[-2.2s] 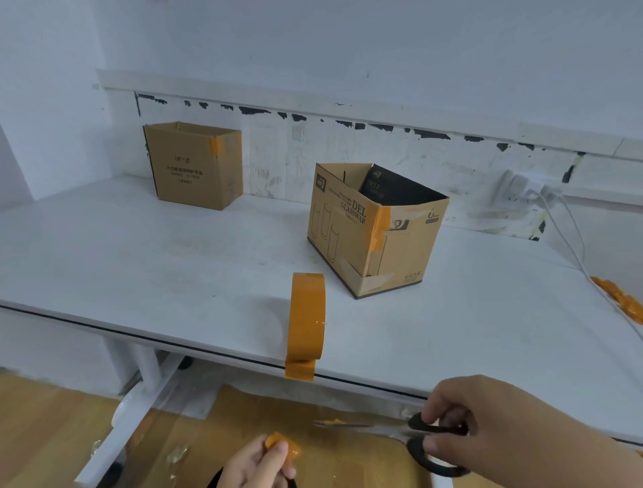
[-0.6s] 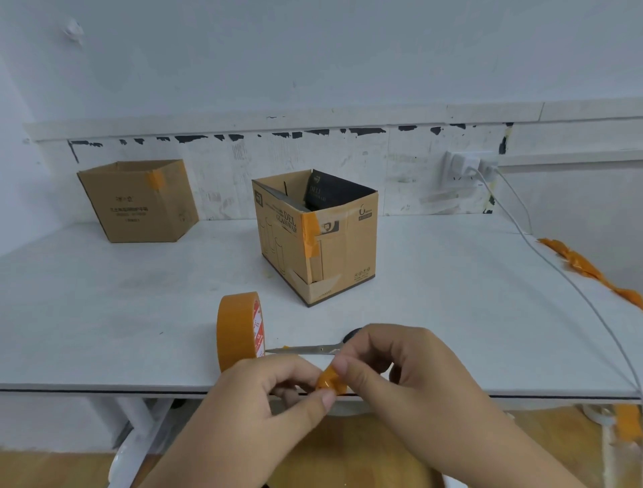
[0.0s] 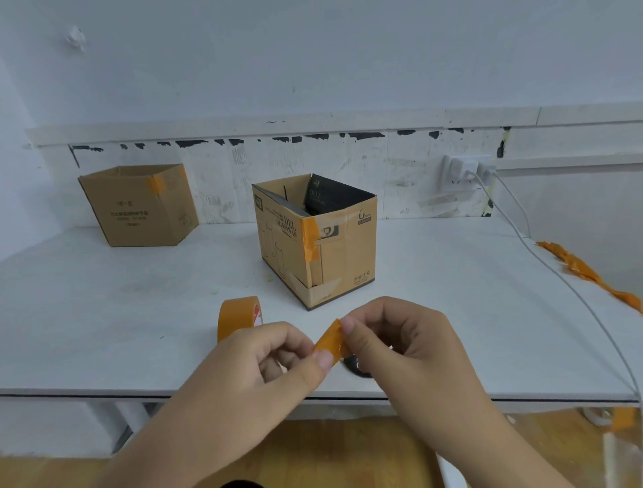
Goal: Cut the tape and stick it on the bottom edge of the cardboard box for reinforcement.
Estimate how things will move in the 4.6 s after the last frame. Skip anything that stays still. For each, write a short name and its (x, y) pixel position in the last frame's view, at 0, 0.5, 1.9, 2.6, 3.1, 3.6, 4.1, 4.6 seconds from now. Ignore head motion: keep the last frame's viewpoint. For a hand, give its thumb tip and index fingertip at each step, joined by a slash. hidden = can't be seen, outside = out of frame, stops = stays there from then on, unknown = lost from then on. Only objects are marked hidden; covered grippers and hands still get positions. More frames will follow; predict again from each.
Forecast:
small piece of orange tape: (332, 343) (331, 351) (298, 283) (307, 291) (311, 290) (311, 289) (308, 288) (303, 288)
left hand: (327, 363)/(322, 360) (317, 346)/(327, 339) (299, 287)/(302, 276) (303, 288)/(302, 283) (305, 284)/(304, 282) (305, 285)/(304, 282) (303, 282)/(300, 285) (301, 280)/(298, 283)
right hand: (339, 322)/(332, 333) (344, 334)/(334, 349) (307, 280)/(309, 287) (316, 285)/(319, 291) (320, 285)/(321, 291) (321, 285)/(323, 292) (316, 282)/(322, 290) (305, 281)/(319, 287)

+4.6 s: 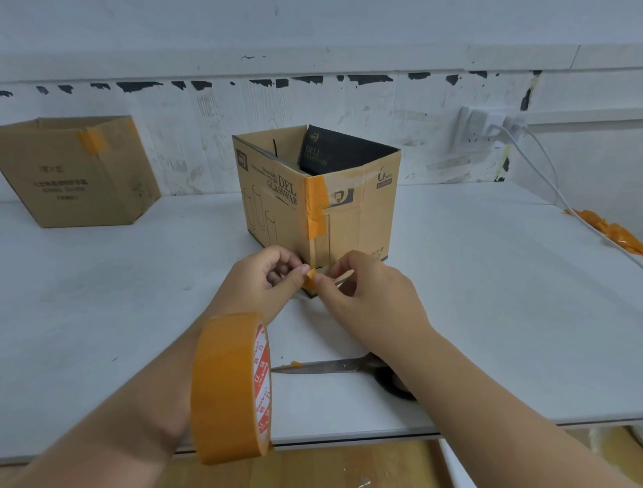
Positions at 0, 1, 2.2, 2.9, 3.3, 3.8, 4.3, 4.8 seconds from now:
small piece of orange tape: (309, 279) (313, 272) (318, 267) stops
Deli glassware cardboard box: (316, 204) (316, 204) (316, 204) (316, 204) (311, 200) (316, 200) (324, 202) (329, 200)
left hand: (305, 269)/(302, 272) (305, 266)/(301, 271) (311, 264)/(302, 255) (310, 264)/(304, 267) (313, 263)/(309, 264) (318, 257)/(301, 270) (321, 266)/(308, 268) (308, 268)/(307, 260)
right hand: (314, 272)/(330, 277) (320, 263)/(340, 278) (325, 250)/(349, 220) (333, 242)/(351, 187) (323, 248)/(333, 162) (309, 180)/(311, 168) (320, 185)/(320, 168) (318, 266)/(333, 276)

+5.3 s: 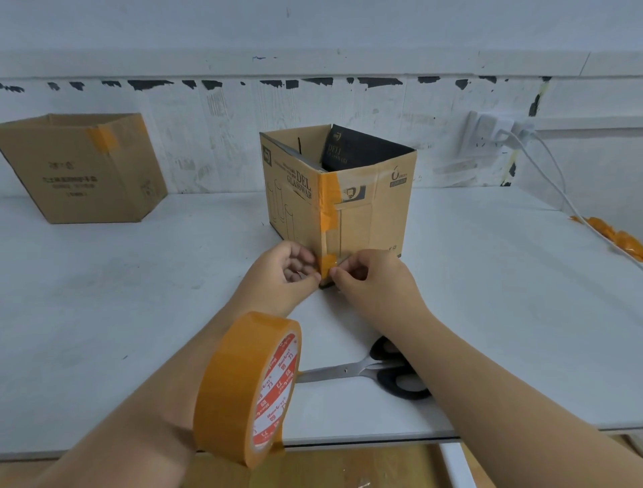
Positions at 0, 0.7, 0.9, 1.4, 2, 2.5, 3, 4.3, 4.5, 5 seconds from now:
small piece of orange tape: (328, 266) (329, 258) (331, 259) (328, 261) (331, 257) (329, 254) (331, 253) (334, 251) (329, 250) (324, 249)
left hand: (319, 276)/(314, 264) (334, 254)/(310, 278) (329, 248)/(307, 272) (321, 256)/(310, 274) (328, 261)/(314, 272) (334, 261)/(313, 280) (327, 267)/(312, 279) (331, 269)/(319, 281) (325, 258)/(314, 276) (327, 254)/(311, 266)
right hand: (332, 267)/(338, 279) (332, 262)/(343, 276) (330, 263)/(341, 276) (328, 248)/(342, 275) (330, 245)/(343, 270) (333, 246)/(342, 271) (329, 254)/(341, 273) (332, 260)/(339, 275) (340, 240)/(342, 273) (329, 239)/(341, 272)

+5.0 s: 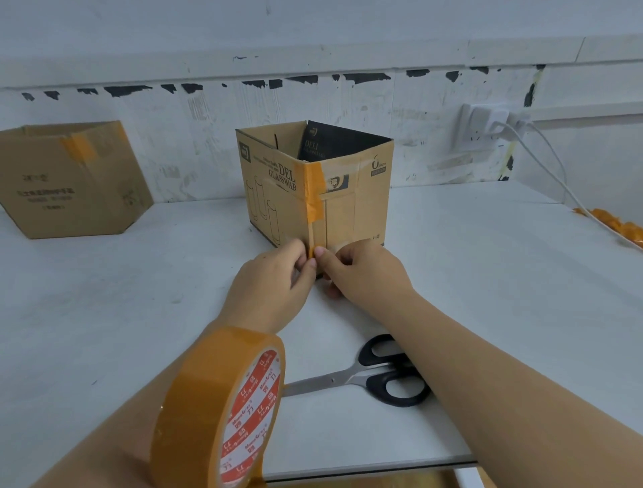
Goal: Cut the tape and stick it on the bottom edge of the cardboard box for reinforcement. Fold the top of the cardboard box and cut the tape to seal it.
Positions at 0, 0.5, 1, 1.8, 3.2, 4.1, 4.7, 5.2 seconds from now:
Deli glassware cardboard box: (314, 195) (308, 194) (304, 194) (266, 218) (302, 225) (293, 222) stops
left hand: (314, 260)/(299, 273) (315, 265)/(300, 278) (303, 262)/(289, 281) (230, 278)/(221, 284) (259, 216)/(266, 193) (189, 188)/(203, 159) (252, 188)/(254, 162) (286, 209)/(298, 176)
right hand: (317, 244)/(332, 278) (318, 249)/(335, 283) (343, 244)/(336, 278) (326, 252)/(322, 205) (362, 254)/(355, 196) (394, 194)/(381, 148) (340, 215)/(307, 180) (302, 202)/(289, 180)

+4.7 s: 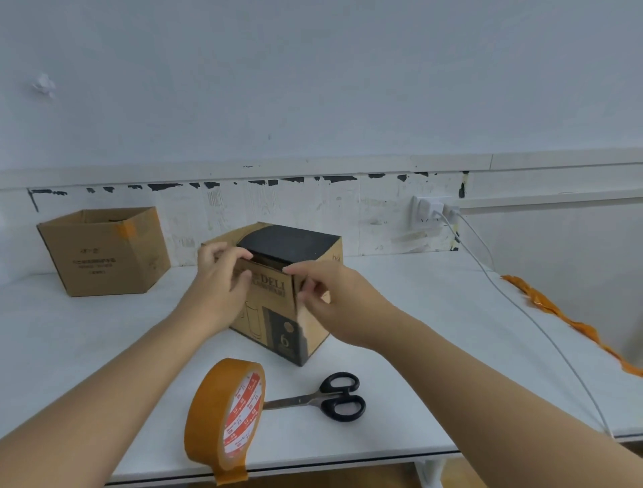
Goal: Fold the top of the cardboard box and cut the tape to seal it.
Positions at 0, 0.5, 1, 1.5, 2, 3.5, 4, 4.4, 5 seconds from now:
left hand: (251, 268)/(253, 251) (271, 284)/(280, 263) (256, 282)/(268, 278) (261, 281)/(274, 278) (252, 281)/(269, 274) (260, 279)/(267, 277) (262, 282)/(268, 277) (260, 282)/(269, 277) (258, 280)/(269, 271)
right hand: (303, 289)/(284, 267) (280, 280)/(273, 266) (269, 283)/(266, 276) (270, 282)/(274, 275) (262, 280)/(264, 276) (261, 281)/(271, 273) (261, 281)/(271, 275) stops

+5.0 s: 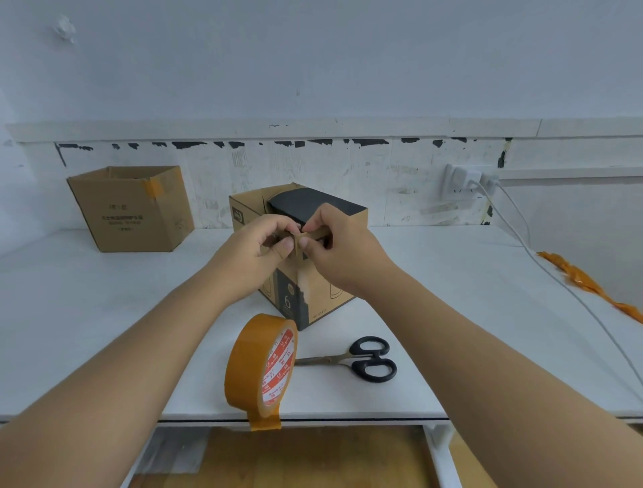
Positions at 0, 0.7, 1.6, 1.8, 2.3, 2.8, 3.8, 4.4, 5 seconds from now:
roll of orange tape: (261, 364) (261, 364) (260, 366) (256, 370) (259, 358) (263, 341) (253, 324) (258, 329) (257, 329)
left hand: (290, 239)/(303, 230) (199, 448)/(205, 440) (262, 419)/(268, 434) (262, 425)/(266, 440) (254, 433)/(259, 448) (248, 456)/(260, 486) outside (255, 443)/(268, 459) (264, 438)/(270, 440)
right hand: (300, 237)/(305, 232) (259, 356)/(280, 311) (253, 367)/(255, 393) (218, 403)/(249, 402) (233, 386)/(252, 391) (247, 356)/(264, 371) (240, 351)/(244, 332) (245, 357)/(251, 351) (322, 339)/(314, 325)

